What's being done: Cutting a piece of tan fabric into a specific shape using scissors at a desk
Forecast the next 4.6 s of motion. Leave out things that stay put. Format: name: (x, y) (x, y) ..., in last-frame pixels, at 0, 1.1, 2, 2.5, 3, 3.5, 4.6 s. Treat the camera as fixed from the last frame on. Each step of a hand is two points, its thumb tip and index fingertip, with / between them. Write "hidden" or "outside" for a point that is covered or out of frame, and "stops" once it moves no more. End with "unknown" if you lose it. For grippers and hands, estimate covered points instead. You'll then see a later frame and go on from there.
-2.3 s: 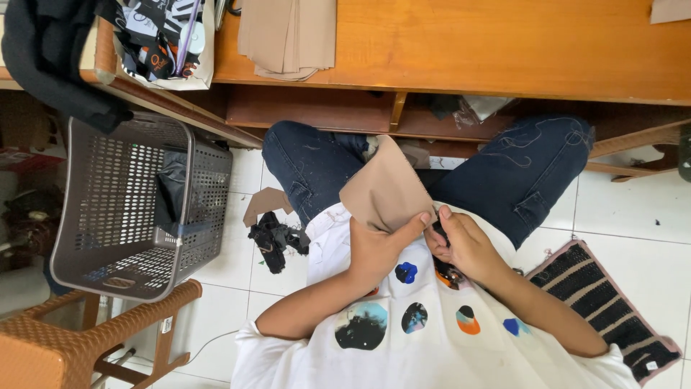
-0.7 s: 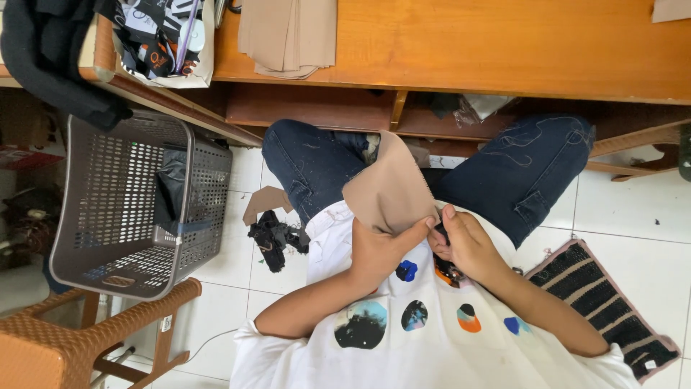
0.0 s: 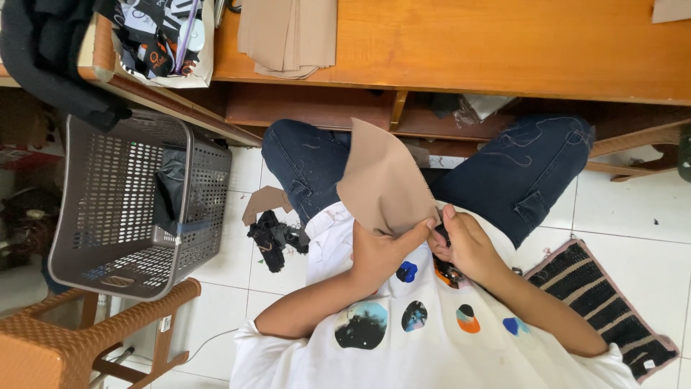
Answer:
tan fabric piece: (383, 184) (369, 179) (399, 185) (411, 190) (373, 193) (383, 185) (387, 193)
black thread snips: (442, 228) (444, 227) (513, 182) (672, 145) outside (468, 211) (463, 210)
left hand: (428, 221)/(412, 195) (409, 206)/(388, 177) (422, 225)/(414, 195) (430, 235)/(427, 206) (414, 234)/(413, 201) (398, 261)/(413, 204) (420, 229)/(420, 186)
right hand: (449, 201)/(442, 245) (449, 202)/(442, 246) (477, 174)/(472, 176) (646, 122)/(647, 122) outside (428, 214)/(436, 209) (428, 214)/(434, 208)

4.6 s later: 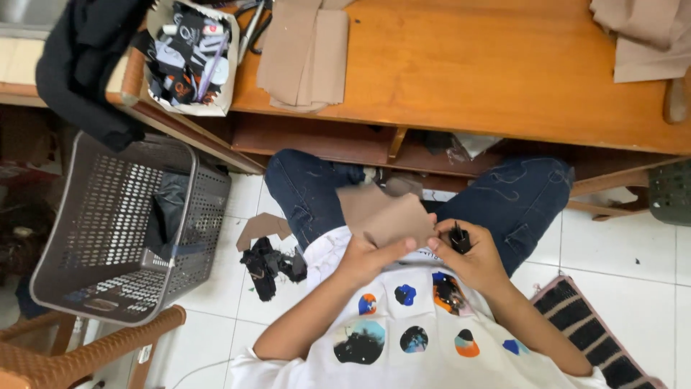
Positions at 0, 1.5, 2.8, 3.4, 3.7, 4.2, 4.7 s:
black thread snips: (459, 238) (442, 261) stops
left hand: (422, 251)/(422, 213) (424, 240)/(409, 215) (423, 243)/(412, 230) (426, 248)/(415, 233) (426, 245)/(413, 233) (429, 243)/(411, 233) (435, 241)/(419, 231)
right hand: (427, 241)/(433, 235) (447, 246)/(433, 278) (443, 244)/(437, 274) stops

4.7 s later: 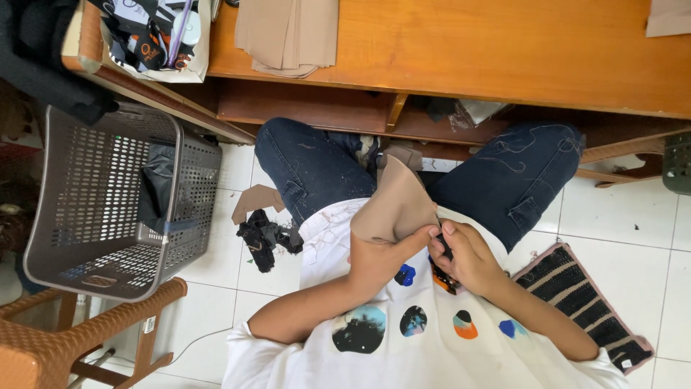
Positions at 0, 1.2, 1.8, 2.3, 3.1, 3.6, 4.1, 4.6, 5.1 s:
tan fabric piece: (395, 204) (393, 200) (389, 191) (386, 187) (380, 182) (385, 189) (383, 189) (385, 192) (387, 194)
left hand: (440, 225)/(422, 213) (456, 227)/(425, 207) (457, 232)/(422, 205) (424, 223)/(411, 203) (429, 224)/(409, 198) (426, 225)/(408, 198) (425, 224)/(404, 197) stops

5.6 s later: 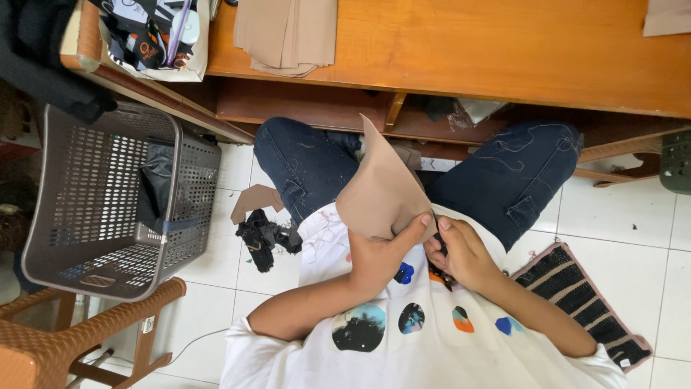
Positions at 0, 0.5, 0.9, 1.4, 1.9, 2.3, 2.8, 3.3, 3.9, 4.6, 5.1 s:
tan fabric piece: (383, 190) (383, 188) (382, 188) (382, 186) (382, 188) (378, 182) (372, 175) (380, 182) (397, 187) (390, 198) (390, 195)
black thread snips: (438, 237) (438, 236) (440, 234) (440, 234) (441, 233) (441, 234) (442, 235) (442, 236) (472, 214) (470, 223) (471, 221)
left hand: (420, 220)/(401, 193) (425, 223)/(400, 194) (424, 222)/(398, 191) (426, 221)/(397, 191) (427, 220)/(400, 191) (434, 217)/(412, 186) (435, 222)/(411, 185) (432, 218)/(415, 188) (444, 226)/(429, 186) (420, 227)/(415, 195) (423, 215)/(406, 189)
right hand: (440, 215)/(434, 249) (441, 214)/(435, 250) (441, 216)/(437, 250) (441, 213)/(437, 251) (442, 214)/(439, 248) (440, 212)/(437, 247) (440, 213)/(436, 248) (440, 215)/(436, 249) (432, 224)/(441, 207) (480, 210)/(451, 225) (496, 209)/(448, 202)

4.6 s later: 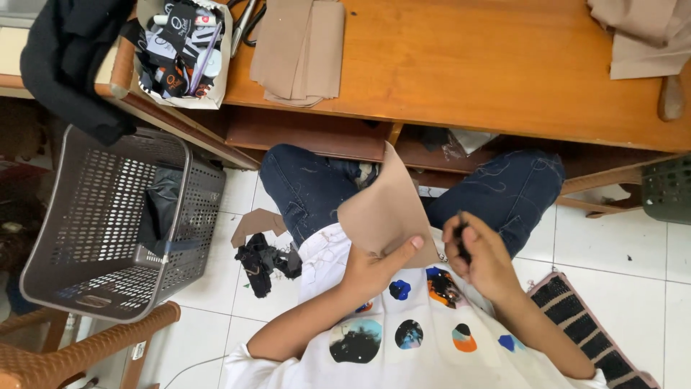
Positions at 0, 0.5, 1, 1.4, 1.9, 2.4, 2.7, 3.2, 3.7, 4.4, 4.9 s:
tan fabric piece: (389, 213) (388, 211) (380, 197) (375, 192) (382, 197) (387, 189) (392, 198) (389, 192) (380, 194) (397, 212) (398, 214)
black thread snips: (462, 238) (462, 235) (462, 235) (449, 255) (447, 269) (450, 252) (439, 257) (442, 256) (459, 250) (458, 254) (446, 256)
left hand: (415, 239)/(412, 211) (418, 228)/(403, 205) (417, 220)/(415, 197) (406, 210)/(388, 186) (412, 217)/(398, 190) (441, 237)/(426, 213) (445, 236)/(431, 230) (458, 238)/(435, 246) (415, 214)/(416, 197) (412, 222)/(417, 201) (433, 236)/(425, 210)
right hand: (470, 225)/(445, 240) (483, 223)/(442, 219) (480, 218)/(439, 225) (463, 242)/(438, 251) (448, 276)/(425, 283) (462, 233)/(440, 233) (445, 239)/(442, 238) (460, 228)/(448, 237) (473, 236)/(445, 251) (472, 232)/(443, 260) (454, 241)/(433, 267)

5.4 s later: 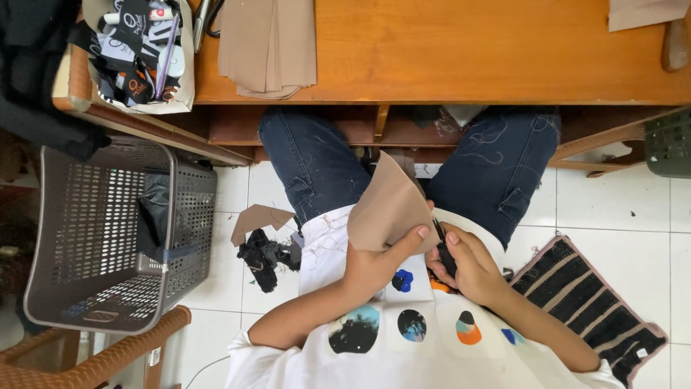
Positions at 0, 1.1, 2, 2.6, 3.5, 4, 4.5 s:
tan fabric piece: (390, 209) (393, 205) (393, 203) (386, 203) (382, 196) (383, 206) (378, 213)
black thread snips: (445, 250) (443, 251) (442, 251) (445, 242) (454, 234) (445, 248) (445, 248)
left hand: (438, 223)/(427, 212) (434, 227)/(416, 224) (426, 225)/(413, 213) (417, 225)/(405, 204) (397, 229)/(396, 201) (384, 218)/(388, 197) (425, 234)/(403, 209)
right hand: (449, 229)/(431, 258) (450, 228)/(433, 258) (449, 228)/(434, 258) (450, 224)/(434, 254) (470, 219)/(436, 228) (455, 232)/(435, 256) (457, 237)/(437, 244)

